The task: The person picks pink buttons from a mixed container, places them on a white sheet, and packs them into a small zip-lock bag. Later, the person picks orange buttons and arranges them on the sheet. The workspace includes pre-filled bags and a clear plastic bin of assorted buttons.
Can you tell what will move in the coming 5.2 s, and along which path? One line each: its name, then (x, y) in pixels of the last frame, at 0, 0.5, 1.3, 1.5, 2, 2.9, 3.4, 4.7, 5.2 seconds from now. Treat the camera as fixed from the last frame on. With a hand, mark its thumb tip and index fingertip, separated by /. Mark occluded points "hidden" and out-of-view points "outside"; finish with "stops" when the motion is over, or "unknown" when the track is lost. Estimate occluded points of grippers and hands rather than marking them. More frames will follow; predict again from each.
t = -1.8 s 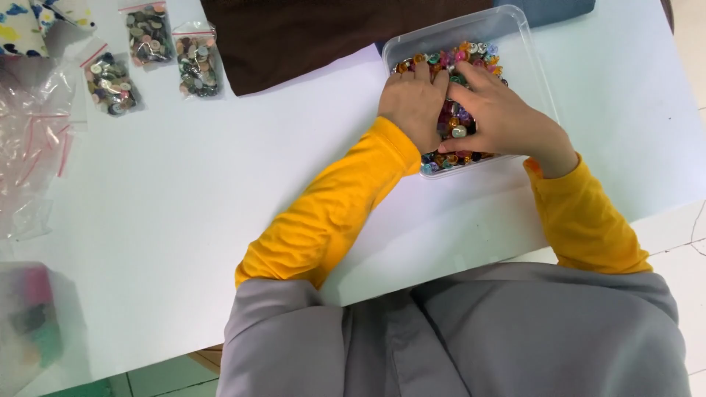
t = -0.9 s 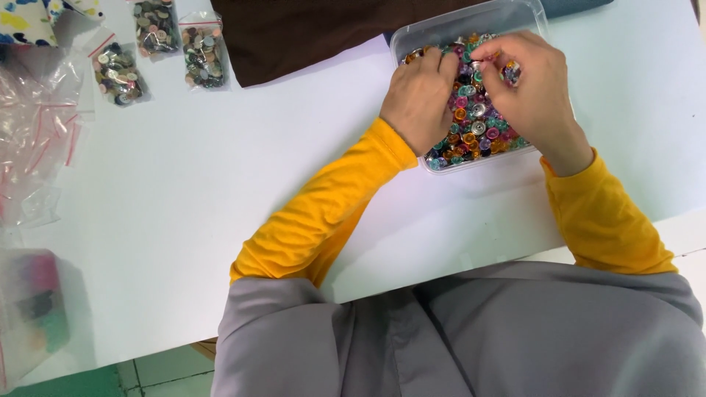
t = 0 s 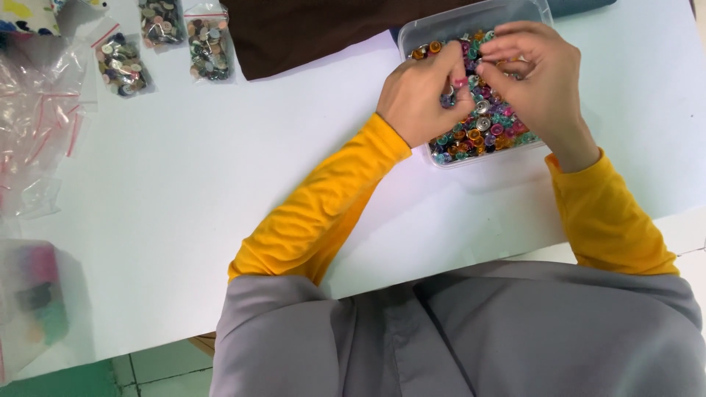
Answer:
pink button: (459, 83) (311, 119) (286, 132) (287, 133) (279, 133) stops
pink button: hidden (407, 115) (315, 120) stops
pink button: hidden hidden hidden hidden hidden hidden hidden (239, 131) (189, 151)
pink button: hidden hidden hidden hidden hidden hidden hidden (297, 142) (245, 146)
left hand: (461, 91)/(453, 79) (318, 123)/(310, 119) (290, 139)/(290, 125) (293, 140)/(292, 127) (285, 135)/(280, 124) (342, 144)/(342, 127) (442, 113)/(449, 86) (244, 136)/(245, 120) (192, 158)/(193, 149)
right hand: (480, 67)/(483, 46) (403, 123)/(387, 120) (316, 127)/(304, 120) (324, 125)/(313, 117) (322, 126)/(313, 117) (401, 128)/(387, 119) (455, 116)/(455, 113) (295, 153)/(289, 135) (245, 149)/(247, 147)

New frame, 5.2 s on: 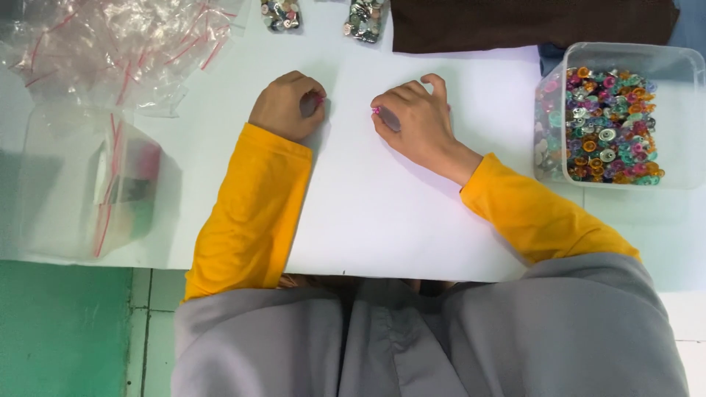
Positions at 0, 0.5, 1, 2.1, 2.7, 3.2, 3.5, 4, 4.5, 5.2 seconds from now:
pink button: (376, 110) (362, 109) stops
pink button: hidden hidden hidden hidden hidden hidden hidden hidden (637, 126) (522, 117)
left hand: (318, 107)/(321, 99) (324, 112)/(329, 99) (324, 112)/(328, 105) (541, 132)/(553, 113) (559, 139)/(581, 107) (554, 113)/(594, 94) (568, 107)/(601, 100) (551, 132)/(582, 121) (567, 120)/(575, 126) (411, 121)/(418, 116)
right hand: (377, 113)/(378, 112) (359, 109)/(358, 105) (364, 109)/(361, 107) (611, 129)/(622, 110) (602, 151)/(614, 109) (660, 107)/(647, 94) (652, 144)/(640, 135) (649, 143)/(630, 140) (656, 124)/(645, 130) (517, 126)/(517, 118)

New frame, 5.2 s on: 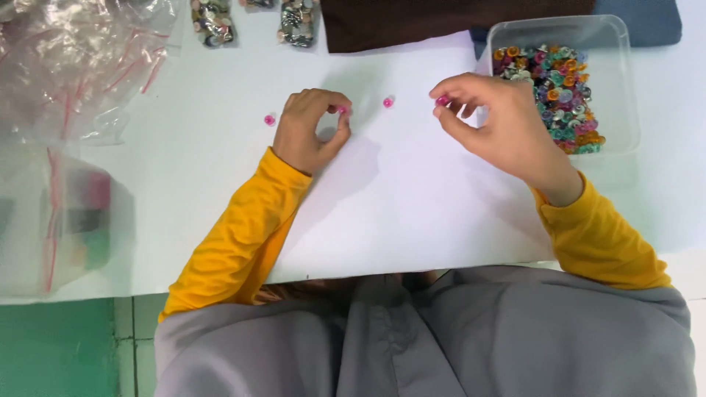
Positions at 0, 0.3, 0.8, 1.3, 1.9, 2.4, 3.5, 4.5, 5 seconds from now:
pink button: (343, 110) (341, 127) (349, 118) (357, 114) stops
pink button: (442, 100) (392, 110) (399, 109) stops
left hand: (343, 118)/(348, 112) (341, 129)/(345, 119) (351, 122)/(348, 91) (357, 117)/(357, 97) (359, 118)/(360, 98) (362, 120)/(360, 97) (507, 76)/(521, 60) (502, 70)/(525, 58) (528, 52)/(532, 57)
right hand: (436, 110)/(434, 102) (391, 113)/(391, 109) (395, 114)/(395, 93) (388, 104)/(390, 94) (389, 106)/(392, 97) (389, 110)/(396, 98) (567, 75)/(551, 50) (580, 70)/(564, 60) (552, 75)/(552, 82)

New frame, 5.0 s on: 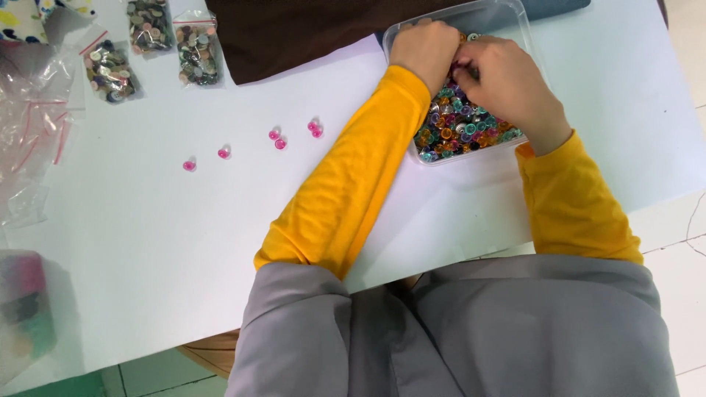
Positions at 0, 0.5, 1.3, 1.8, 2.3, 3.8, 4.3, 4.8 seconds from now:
pink button: hidden hidden (234, 138) (204, 176) (207, 178) (224, 170) (219, 167) (209, 169)
pink button: hidden hidden (310, 151) (256, 159) (239, 149) (250, 147) stops
left hand: (442, 47)/(448, 51) (452, 55)/(448, 52) (238, 141)/(245, 127) (204, 183)/(202, 173) (208, 182)/(182, 149) (225, 175)/(214, 152) (215, 177)/(210, 147) (195, 174)/(180, 143)
right hand: (462, 71)/(464, 77) (464, 68)/(480, 73) (314, 158)/(298, 158) (263, 162)/(252, 160) (237, 158)/(228, 144) (246, 152)/(243, 141) (254, 142)/(257, 130) (270, 137)/(271, 123)

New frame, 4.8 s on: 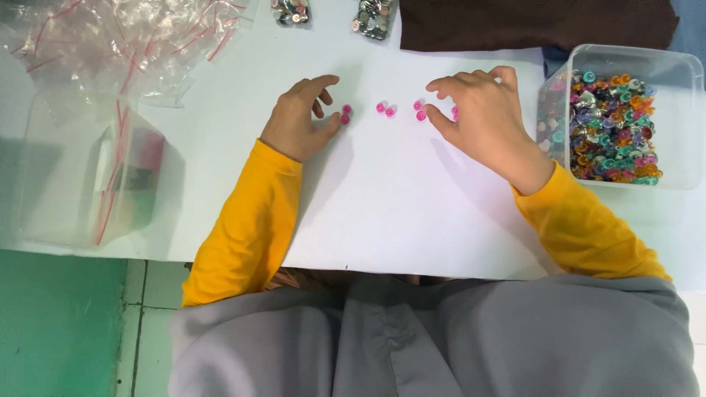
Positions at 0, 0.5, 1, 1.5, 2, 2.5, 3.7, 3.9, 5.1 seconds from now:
pink button: hidden hidden hidden hidden hidden hidden hidden (621, 110) (318, 115)
left hand: (336, 116)/(338, 84) (574, 129)/(606, 92) (553, 161)/(583, 108) (564, 113)/(589, 109) (597, 94)/(615, 83) (603, 90)/(616, 94) (579, 124)/(590, 113) (614, 117)/(644, 84) (292, 124)/(294, 116)
right hand: (427, 106)/(430, 94) (606, 135)/(612, 108) (573, 165)/(605, 124) (632, 124)/(623, 104) (634, 125)/(635, 108) (663, 103)/(638, 116) (629, 130)/(619, 146) (634, 110)/(625, 110) (317, 120)/(317, 114)

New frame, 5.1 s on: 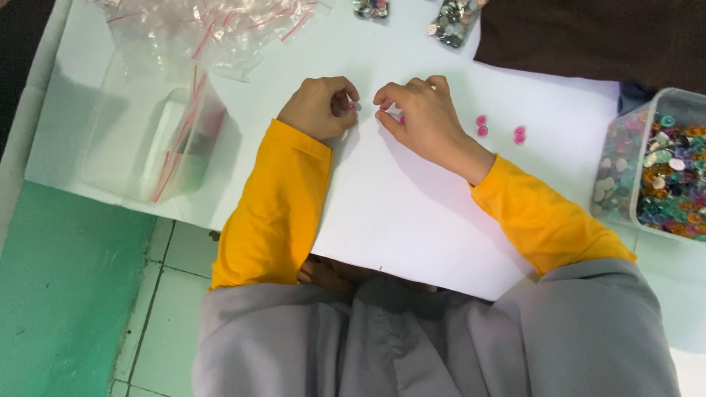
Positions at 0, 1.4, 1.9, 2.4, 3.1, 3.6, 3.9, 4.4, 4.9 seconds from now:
pink button: (352, 107) hidden hidden (369, 102) (369, 102) (369, 102) (369, 99) (421, 48) (425, 61)
pink button: (381, 108) (368, 112) (368, 112) (368, 112) (368, 112) (368, 112) (386, 93) (425, 49) (424, 65)
small clear zip-lock bag: hidden hidden (306, 35) (328, 52) (385, 101) (351, 70) (330, 67) (381, 62) (416, 94)
left hand: (352, 112)/(354, 105) (302, 62)/(302, 35) (301, 64)/(308, 62) (332, 53)/(326, 45) (415, 120)/(392, 70) (375, 75)/(353, 35) (303, 36)/(350, 31) (368, 47)/(399, 30) (400, 78)/(439, 79)
right hand: (379, 112)/(380, 107) (312, 57)/(296, 26) (320, 52)/(323, 60) (342, 60)/(331, 57) (405, 101)/(408, 103) (414, 63)/(400, 65) (376, 111)/(360, 109) (419, 55)/(412, 44) (425, 68)/(413, 54)

